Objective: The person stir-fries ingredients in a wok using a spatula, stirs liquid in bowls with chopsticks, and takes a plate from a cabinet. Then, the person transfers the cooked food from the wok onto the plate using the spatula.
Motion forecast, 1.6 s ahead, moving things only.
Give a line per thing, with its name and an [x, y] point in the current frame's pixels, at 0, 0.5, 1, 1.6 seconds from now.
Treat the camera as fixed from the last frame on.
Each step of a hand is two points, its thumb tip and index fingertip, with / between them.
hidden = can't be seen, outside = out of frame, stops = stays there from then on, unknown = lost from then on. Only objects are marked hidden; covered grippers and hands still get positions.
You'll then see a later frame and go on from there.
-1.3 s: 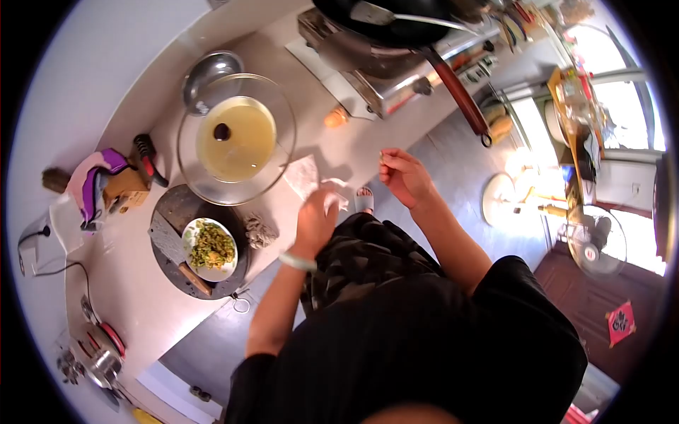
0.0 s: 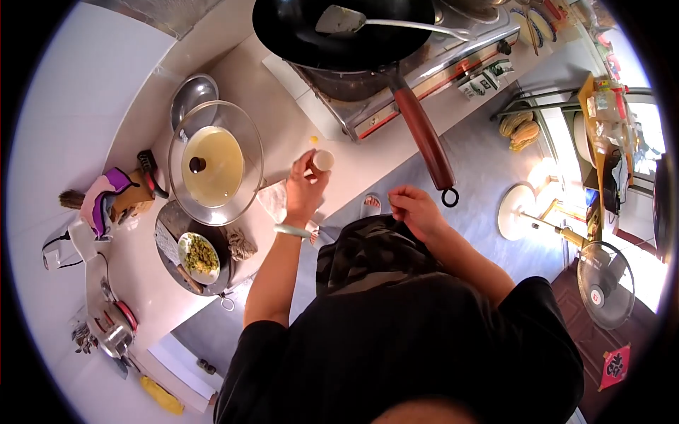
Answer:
cracked eggshell: [323, 161] [355, 236] [276, 292] [248, 329]
left hand: [327, 171]/[315, 152] [355, 234]/[351, 209] [284, 288]/[273, 268] [268, 324]/[250, 311]
right hand: [393, 196]/[391, 195] [371, 233]/[367, 231] [312, 256]/[303, 244] [251, 263]/[244, 256]

